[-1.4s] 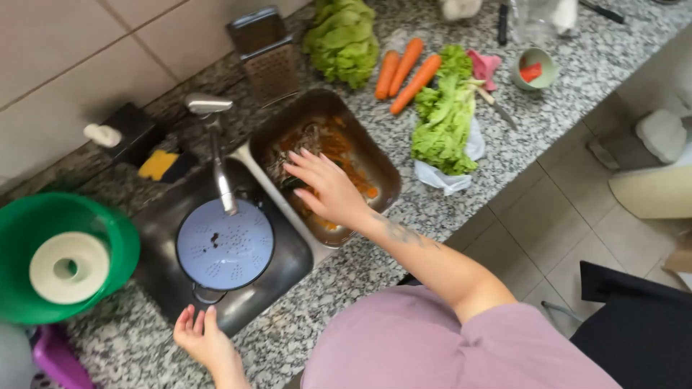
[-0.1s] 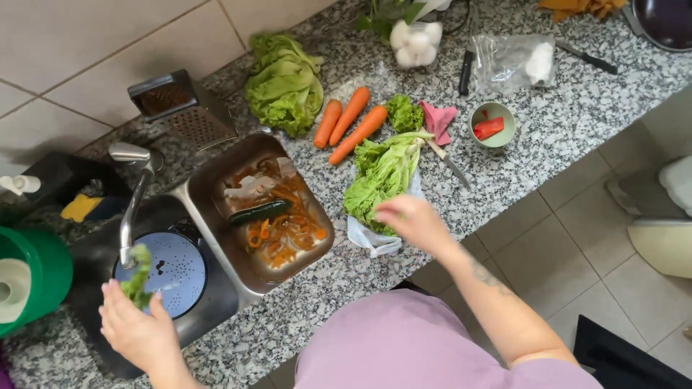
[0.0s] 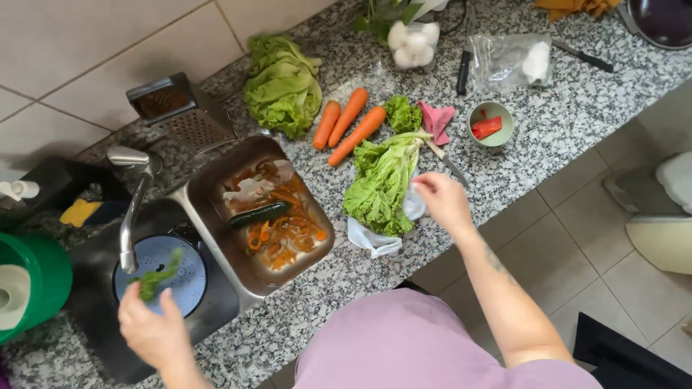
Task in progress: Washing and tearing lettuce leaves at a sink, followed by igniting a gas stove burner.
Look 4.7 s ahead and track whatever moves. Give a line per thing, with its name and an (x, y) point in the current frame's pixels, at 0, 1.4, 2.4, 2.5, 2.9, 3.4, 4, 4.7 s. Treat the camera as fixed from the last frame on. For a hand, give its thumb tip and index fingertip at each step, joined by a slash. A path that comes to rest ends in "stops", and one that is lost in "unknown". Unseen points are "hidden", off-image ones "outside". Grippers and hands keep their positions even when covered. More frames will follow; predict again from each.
frilly lettuce head with long stem: (383, 184) (384, 211) (255, 314) (247, 331) (256, 285) (191, 343) (221, 354) (222, 308)
green lettuce leaf: hidden hidden hidden hidden (119, 323) (142, 281) stops
green lettuce leaf: hidden hidden hidden hidden hidden hidden (209, 325) (143, 302)
thin white plastic bag: (384, 231) (399, 196) stops
left hand: (168, 294)/(134, 287) (367, 207)/(371, 216) (201, 346)/(209, 341) (190, 377)/(193, 376) (50, 360)/(72, 352) (142, 386)/(133, 367) (168, 380)/(178, 373) (121, 339)/(99, 315)
right hand: (413, 187)/(413, 183) (384, 211)/(383, 156) (232, 327)/(212, 293) (220, 359)/(193, 329) (228, 269)/(218, 262) (180, 326)/(193, 286) (177, 345)/(184, 330) (203, 285)/(208, 270)

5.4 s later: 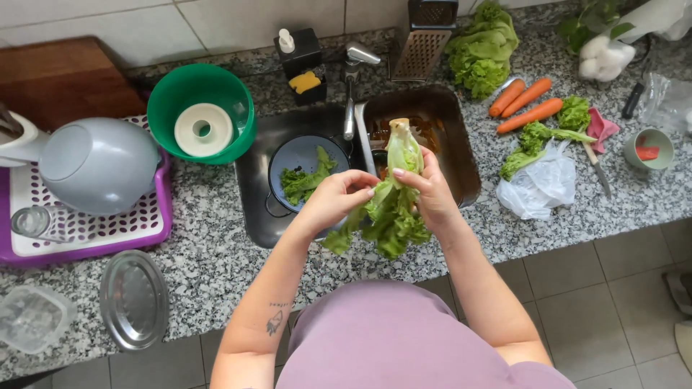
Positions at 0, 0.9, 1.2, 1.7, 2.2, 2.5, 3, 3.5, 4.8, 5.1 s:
frilly lettuce head with long stem: (398, 189) (461, 211) (461, 210) (495, 211) (498, 222) stops
green lettuce leaf: (350, 224) (334, 205) (316, 167) (320, 162) (312, 181) (302, 188) (304, 192) (309, 197) (323, 172) (323, 172)
left hand: (374, 196)/(379, 185) (350, 196)/(355, 193) (315, 160)/(322, 142) (290, 191)/(282, 180) (294, 181)/(295, 176) (286, 171)/(290, 171) (289, 168)/(291, 160) (299, 177)/(296, 173) (254, 229)/(246, 207) (285, 217)/(275, 226)
right hand: (396, 171)/(411, 149) (475, 178)/(469, 164) (477, 177)/(473, 165) (464, 197)/(498, 177) (321, 181)/(316, 169) (306, 180)/(300, 174) (307, 178)/(301, 170) (308, 179)/(302, 174) (430, 167)/(432, 168) (537, 205)/(547, 193)

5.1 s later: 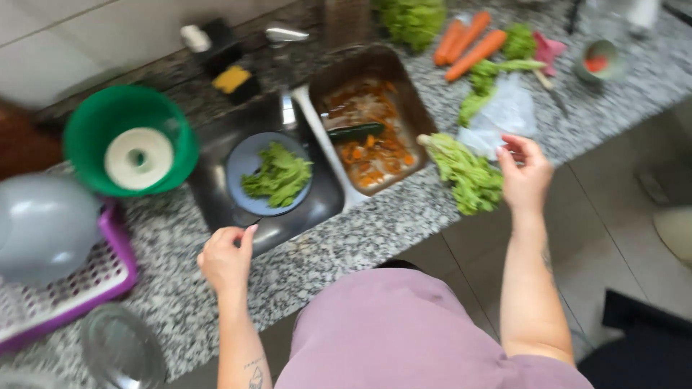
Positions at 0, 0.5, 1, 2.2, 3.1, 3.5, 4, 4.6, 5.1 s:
frilly lettuce head with long stem: (466, 173) (450, 169) (454, 174) (549, 100) stops
long pale green lettuce leaf: hidden hidden hidden (461, 86) (289, 198) (283, 204) (289, 205) (292, 207) (276, 187)
small lettuce scrap: hidden hidden hidden hidden hidden hidden hidden (350, 200) (360, 139)
left hand: (252, 229)/(245, 240) (303, 220)/(295, 230) (358, 213)/(350, 218) (464, 88)/(453, 81) (286, 201)/(292, 199) (313, 193)/(310, 181) (334, 188)/(320, 184) (338, 195)/(334, 189) (328, 188)/(315, 163)
right hand: (500, 149)/(507, 135) (469, 184)/(474, 162) (449, 168)/(458, 143) (500, 76)/(467, 86) (314, 219)/(317, 201) (320, 215)/(324, 188) (332, 212)/(329, 178) (350, 198)/(355, 220) (391, 148)/(398, 147)

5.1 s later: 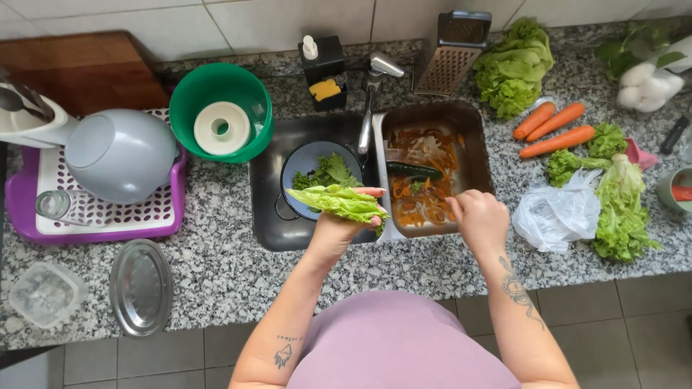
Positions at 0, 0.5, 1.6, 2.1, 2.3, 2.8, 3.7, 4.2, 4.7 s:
long pale green lettuce leaf: (339, 202) (313, 206) (315, 166) (325, 164) (327, 164) (327, 159) (327, 152) (331, 162) (338, 166)
chrome swivel faucet: (368, 117) (369, 117) (358, 101) (359, 117) (359, 120) (360, 118) (359, 116) (356, 110) (356, 110)
left hand: (387, 221)/(381, 193) (332, 225)/(331, 209) (318, 168)/(317, 167) (331, 169)/(325, 170) (334, 168)/(325, 168) (333, 164)/(329, 164) (337, 156)/(330, 157) (335, 171)/(331, 159) (328, 158)/(326, 160)
right hand: (450, 201)/(456, 202) (369, 82)/(372, 48) (349, 119)/(342, 109) (362, 61)/(372, 54) (361, 63)/(370, 54) (364, 58)/(373, 58) (361, 61)/(370, 50) (339, 156)/(335, 158) (336, 164)/(340, 153)

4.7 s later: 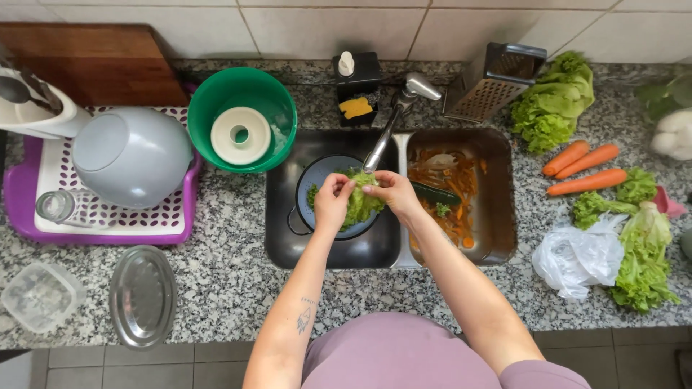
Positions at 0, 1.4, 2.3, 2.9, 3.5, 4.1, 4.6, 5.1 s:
long pale green lettuce leaf: (362, 191) (347, 190) (376, 190) (348, 185) (364, 192) (367, 209) hidden hidden
left hand: (352, 181)/(350, 182) (359, 196)/(350, 190) (382, 177)/(386, 178) (349, 164)/(345, 167) (359, 196)/(357, 188) (347, 216)/(340, 192) (459, 229)/(464, 205) outside
right hand: (361, 189)/(366, 177) (355, 188)/(358, 184) (428, 167)/(432, 153) (354, 170)/(369, 190) (388, 195)/(384, 186) (408, 261)/(386, 240) (624, 339)/(637, 324) outside

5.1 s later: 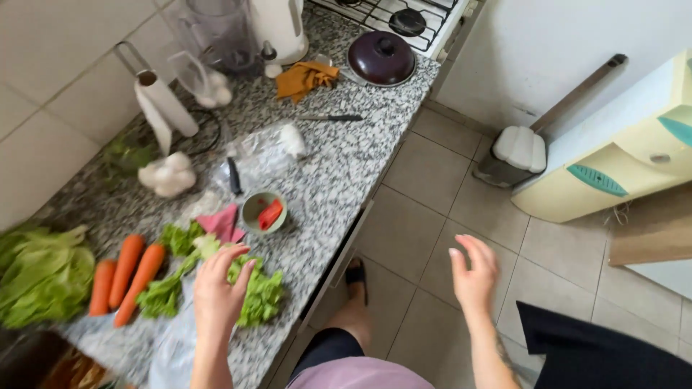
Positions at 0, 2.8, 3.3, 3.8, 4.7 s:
right hand: (457, 251)/(459, 239) outside outside outside outside

